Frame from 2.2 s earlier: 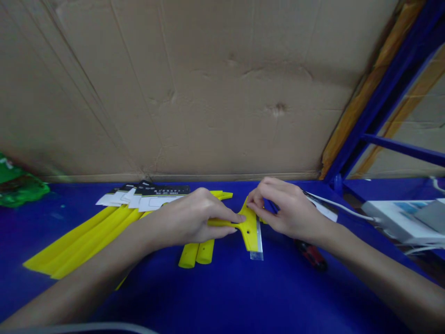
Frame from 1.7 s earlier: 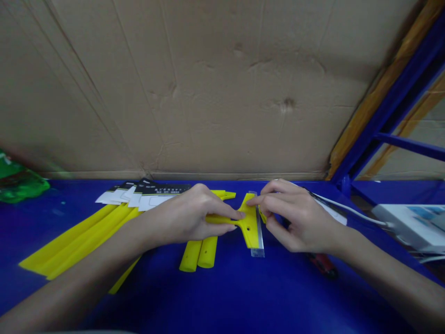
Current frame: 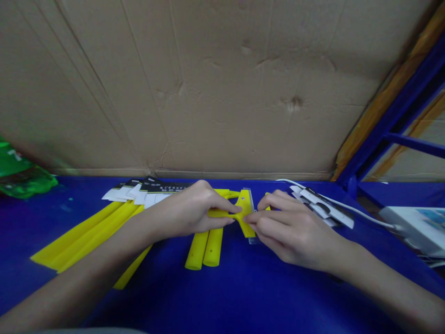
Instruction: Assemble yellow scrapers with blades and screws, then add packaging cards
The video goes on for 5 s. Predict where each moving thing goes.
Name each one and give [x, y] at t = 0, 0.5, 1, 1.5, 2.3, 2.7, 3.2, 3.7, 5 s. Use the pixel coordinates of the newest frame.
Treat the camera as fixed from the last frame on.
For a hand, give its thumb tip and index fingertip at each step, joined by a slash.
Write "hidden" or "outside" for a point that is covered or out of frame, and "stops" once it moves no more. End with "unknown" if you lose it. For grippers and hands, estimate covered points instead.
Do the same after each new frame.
yellow scraper with blade: [221, 214] [227, 214] [238, 210] [235, 198] [205, 239] [207, 247] [208, 248] [206, 251] [198, 241]
small silver screw: hidden hidden hidden hidden hidden [261, 209] [262, 193] [252, 207] [237, 195]
left hand: [233, 219]/[243, 217] [238, 218]/[248, 214] [229, 218]/[259, 223] [231, 212]/[255, 212] [227, 204]/[224, 186] [236, 212]/[231, 194] [234, 213]/[232, 196] [236, 213]/[230, 196] [222, 203]/[218, 184]
right hand: [256, 224]/[258, 238] [253, 203]/[263, 200] [252, 216]/[260, 212] [262, 197]/[261, 199] [265, 220]/[259, 225] [268, 202]/[258, 210] [261, 196]/[259, 197] [253, 208]/[252, 209] [261, 221]/[258, 226]

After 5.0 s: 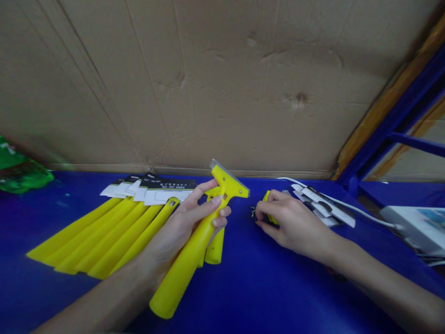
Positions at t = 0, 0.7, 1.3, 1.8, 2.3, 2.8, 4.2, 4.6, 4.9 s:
yellow scraper with blade: [201, 238] [206, 245] [214, 252] [219, 262] [225, 264] [215, 258] [210, 252] [213, 256] [219, 256]
red and black screwdriver: [328, 256] [328, 256] [328, 256] [328, 256] [328, 256] [328, 256] [324, 221] [328, 224] [329, 209]
small silver screw: [241, 192] [247, 199] [258, 211] [267, 222] [277, 229] [262, 213] [249, 203] [250, 207] [251, 206]
small silver screw: hidden [268, 225] [261, 200] [255, 205] [250, 201] [246, 197] [234, 191] [237, 195] [239, 195]
left hand: [226, 200]/[220, 182] [230, 205]/[226, 188] [243, 213]/[238, 199] [255, 225]/[244, 210] [259, 231]/[252, 214] [247, 219]/[237, 202] [237, 211]/[225, 193] [243, 211]/[229, 198] [247, 213]/[232, 202]
right hand: [263, 219]/[261, 224] [273, 225]/[270, 228] [264, 199]/[269, 201] [259, 204]/[265, 204] [257, 211]/[260, 186] [277, 193]/[285, 193] [325, 224]/[313, 218] [330, 229]/[313, 216] [336, 205]/[330, 197]

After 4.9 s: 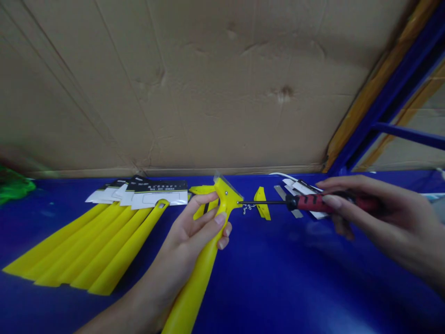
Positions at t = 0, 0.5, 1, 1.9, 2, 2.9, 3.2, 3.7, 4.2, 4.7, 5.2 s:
right hand: [319, 198]/[315, 190] [338, 175]/[324, 194] [328, 191]/[313, 189] [326, 203]/[317, 184] [334, 188]/[326, 194] [329, 181]/[321, 201] [329, 187]/[328, 200] [330, 178]/[324, 201] [325, 191]/[314, 197] [315, 210]/[310, 200] [315, 200]/[311, 200]

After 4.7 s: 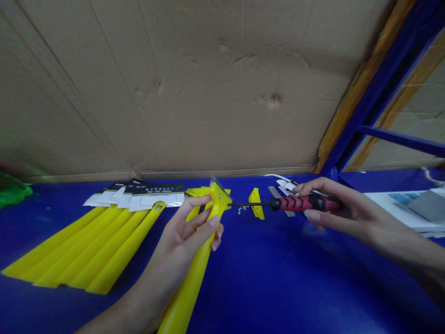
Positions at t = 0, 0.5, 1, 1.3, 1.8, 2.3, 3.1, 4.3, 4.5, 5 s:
red and black screwdriver: [291, 204] [290, 202] [299, 195] [295, 196] [295, 198] [295, 196] [294, 195] [293, 194] [294, 194] [286, 199]
small silver screw: [228, 205] [228, 205] [235, 209] [236, 212] [237, 214] [238, 212] [245, 213] [244, 211] [242, 211] hidden
right hand: [300, 207]/[298, 199] [300, 198]/[298, 199] [318, 188]/[317, 187] [313, 193]/[314, 187] [314, 195]/[312, 187] [317, 193]/[316, 186] [314, 195]/[311, 185] [314, 193]/[311, 183] [314, 192]/[311, 183] [312, 217]/[310, 204]

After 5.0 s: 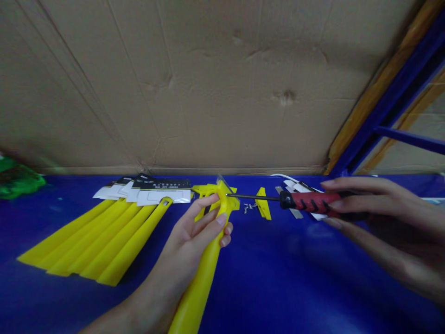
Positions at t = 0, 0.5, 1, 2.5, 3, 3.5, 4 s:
left hand: [234, 213]/[221, 200] [234, 213]/[220, 197] [241, 222]/[226, 206] [238, 220]/[224, 206] [234, 217]/[222, 200] stops
right hand: [329, 222]/[328, 208] [332, 189]/[320, 194] [334, 180]/[318, 193] [337, 188]/[324, 194] [326, 187]/[316, 205] [335, 188]/[317, 192] [326, 204]/[320, 193]

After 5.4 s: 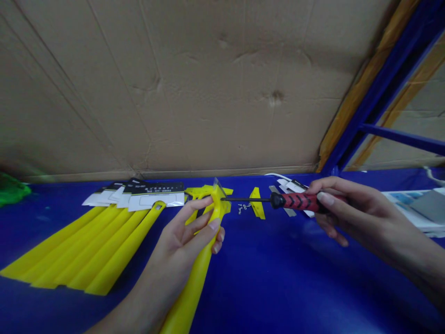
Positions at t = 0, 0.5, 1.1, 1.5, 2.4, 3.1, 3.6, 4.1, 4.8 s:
yellow scraper with blade: [202, 258] [202, 258] [203, 261] [205, 263] [233, 221] [227, 225] [229, 226] [222, 207] [223, 169]
red and black screwdriver: [289, 200] [287, 200] [292, 207] [290, 208] [314, 198] [294, 222] stops
black and white packaging card: hidden hidden hidden hidden hidden [316, 195] [309, 192] [304, 174] [277, 207]
small silver screw: hidden hidden hidden hidden [264, 185] [266, 191] [271, 194] [255, 167] [210, 132]
small silver screw: [222, 199] [219, 199] [222, 201] [232, 191] [249, 173] [249, 181] [253, 181] [232, 161] [190, 151]
left hand: [226, 220]/[214, 205] [221, 218]/[212, 205] [227, 223]/[215, 207] [236, 226]/[218, 209] [260, 187]/[253, 177] [261, 188]/[253, 182] [264, 191]/[260, 184] [240, 171]/[242, 166] [216, 154]/[217, 145]
right hand: [315, 193]/[308, 196] [310, 203]/[303, 195] [305, 217]/[298, 199] [297, 203]/[287, 201] [301, 203]/[290, 193] [309, 192]/[303, 188] [311, 195]/[301, 188] [317, 175]/[305, 169] [285, 214]/[278, 201]

